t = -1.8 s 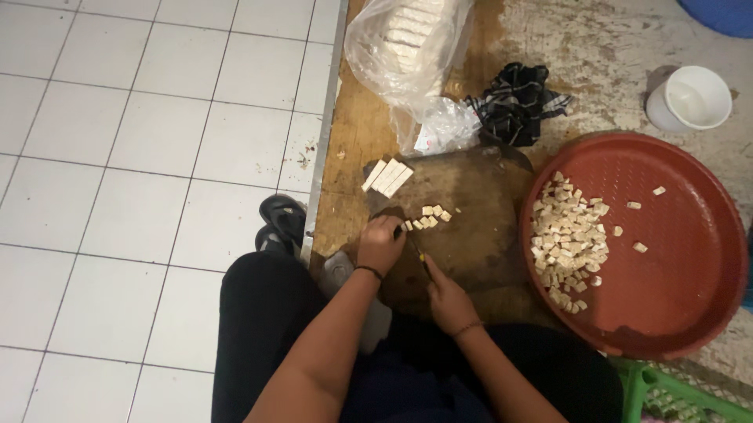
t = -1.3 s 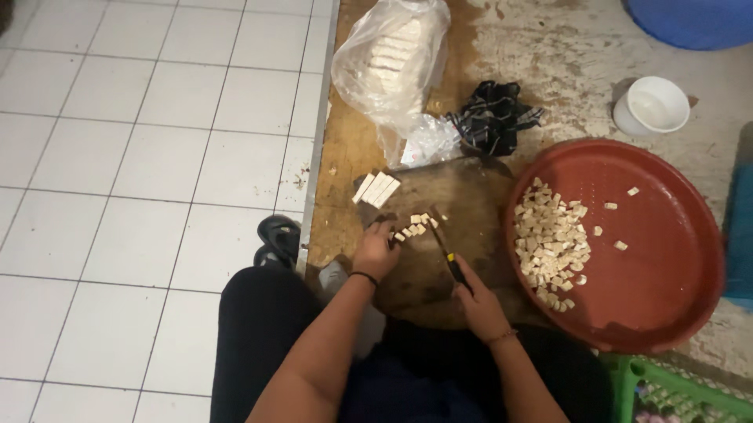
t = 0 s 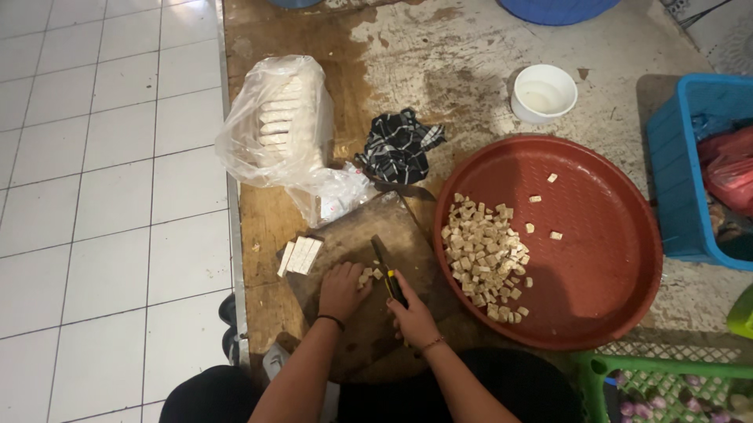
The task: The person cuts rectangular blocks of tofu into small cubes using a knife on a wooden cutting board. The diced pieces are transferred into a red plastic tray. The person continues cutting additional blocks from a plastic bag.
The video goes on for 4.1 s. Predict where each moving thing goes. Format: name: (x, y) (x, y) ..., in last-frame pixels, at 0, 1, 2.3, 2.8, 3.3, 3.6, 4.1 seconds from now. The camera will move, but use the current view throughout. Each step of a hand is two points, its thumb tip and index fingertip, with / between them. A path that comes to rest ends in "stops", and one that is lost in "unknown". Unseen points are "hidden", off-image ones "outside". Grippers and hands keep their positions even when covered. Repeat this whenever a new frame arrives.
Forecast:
yellow and black utility knife: (389, 274) (379, 268) (412, 255) stops
handful of tofu cubes: (366, 276) (469, 223) hidden hidden hidden hidden hidden
left hand: (369, 280)/(361, 271) (481, 224)/(468, 221) (383, 257)/(376, 250) (472, 239)/(459, 215) (315, 261)/(298, 244) (329, 273)/(304, 246) (326, 266)/(312, 252)
right hand: (389, 303)/(396, 270) (382, 298)/(386, 272) (405, 277)/(404, 271) (401, 282)/(398, 273) (402, 279)/(401, 273) (405, 273)/(404, 267) (405, 274)/(403, 265)

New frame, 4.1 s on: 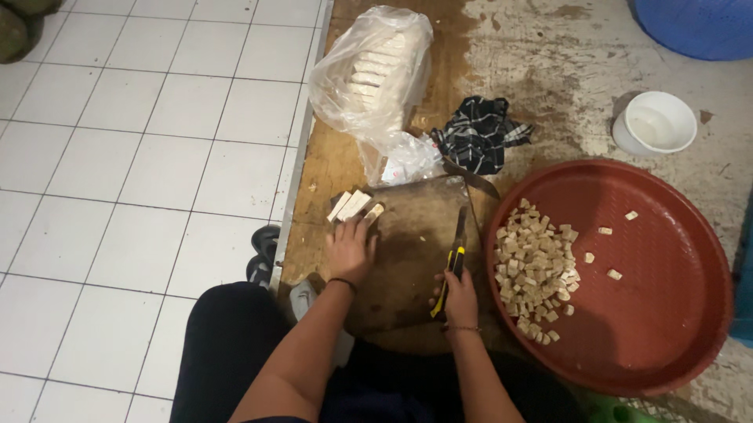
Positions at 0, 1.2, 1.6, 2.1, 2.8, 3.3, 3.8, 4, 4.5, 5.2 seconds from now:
yellow and black utility knife: (458, 253) (408, 269) (407, 271) (408, 270) (409, 269) (414, 282) (420, 278) (418, 275) (406, 274) (408, 277)
tofu strip: (369, 219) (381, 246) stops
left hand: (374, 238)/(365, 220) (389, 251)/(386, 240) (393, 250)/(387, 246) (394, 249)/(389, 243) (394, 249)/(389, 243) (394, 249)/(389, 243) (392, 251)/(389, 241) (394, 253)/(387, 242) (391, 252)/(387, 245) (390, 248)/(385, 243)
right hand: (449, 273)/(448, 263) (416, 298)/(414, 266) (415, 299)/(414, 267) (417, 298)/(412, 268) (418, 295)/(413, 266) (424, 309)/(421, 281) (427, 307)/(427, 277) (427, 308)/(426, 276) (416, 303)/(411, 273) (418, 304)/(415, 276)

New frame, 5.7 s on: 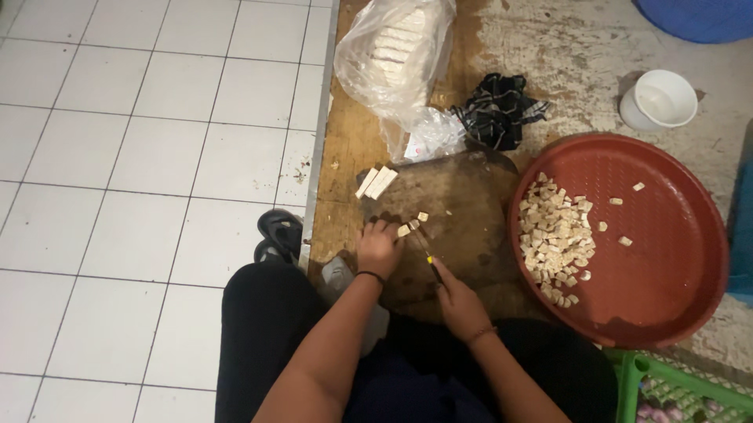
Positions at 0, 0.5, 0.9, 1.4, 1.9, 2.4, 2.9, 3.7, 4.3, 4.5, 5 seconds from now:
yellow and black utility knife: (429, 258) (420, 258) (419, 257) (432, 263) (420, 259) (418, 260) (420, 264) (414, 261) (415, 262) (414, 262) (419, 267)

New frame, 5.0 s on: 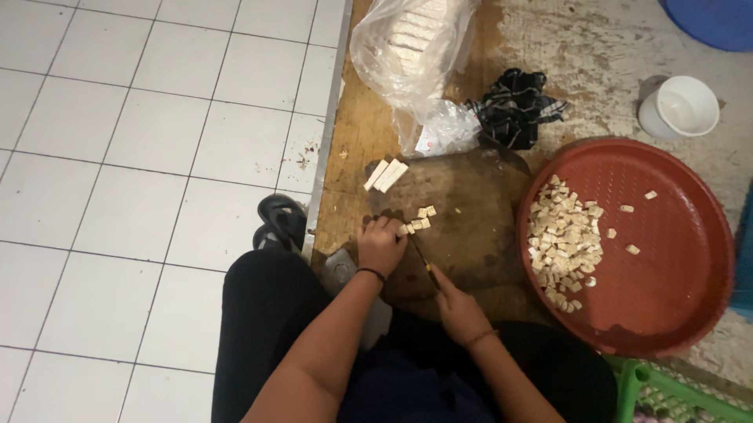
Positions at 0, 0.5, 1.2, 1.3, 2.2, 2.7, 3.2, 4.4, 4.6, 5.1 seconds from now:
yellow and black utility knife: (427, 266) (423, 262) (421, 264) (425, 267) (453, 240) (462, 240) (441, 223) (468, 240) (462, 237) (444, 234)
handful of tofu cubes: (422, 219) (422, 219) (422, 219) (422, 219) (417, 236) (415, 235) (487, 215) hidden hidden hidden
left hand: (403, 234)/(400, 228) (403, 239)/(399, 228) (401, 238)/(398, 231) (400, 237)/(396, 229) (423, 246)/(419, 221) (417, 241)/(411, 229) (477, 195)/(491, 207) (414, 243)/(418, 228) (406, 239)/(409, 230) (544, 251)/(551, 214)
right hand: (440, 295)/(434, 265) (435, 293)/(429, 262) (434, 287)/(426, 259) (439, 293)/(431, 263) (455, 270)/(459, 240) (458, 268)/(468, 239) (439, 269)/(442, 254) (457, 260)/(473, 237) (453, 261)/(469, 238) (436, 260)/(449, 239)

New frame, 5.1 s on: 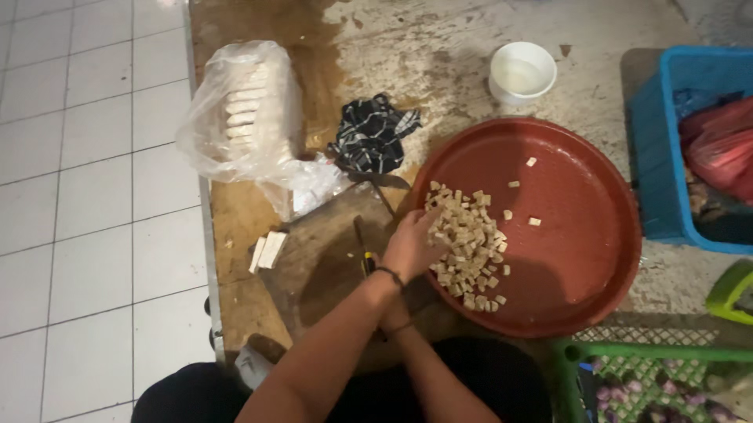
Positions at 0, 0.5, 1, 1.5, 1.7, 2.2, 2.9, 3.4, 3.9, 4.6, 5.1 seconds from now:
yellow and black utility knife: (367, 256) (371, 254) (376, 251) (377, 253) (378, 252) (379, 252) (351, 263) (344, 292) (346, 290) stops
tofu strip: (275, 250) (275, 250) (275, 250) (283, 234) (284, 235) (293, 242) (314, 276) stops
left hand: (443, 248)/(437, 209) (467, 238)/(482, 211) (481, 251)/(484, 220) (301, 250)/(280, 225) (311, 253)/(287, 226) (305, 250)/(287, 232) (323, 281)/(317, 263) (330, 269)/(326, 268) stops
right hand: (366, 286)/(376, 259) (365, 280)/(377, 253) (372, 280)/(382, 248) (376, 275)/(385, 246) (376, 274)/(386, 246) (375, 276)/(385, 247) (362, 288)/(356, 259) (359, 317)/(348, 286) (362, 316)/(352, 286) (367, 315)/(358, 287) (366, 322)/(355, 291)

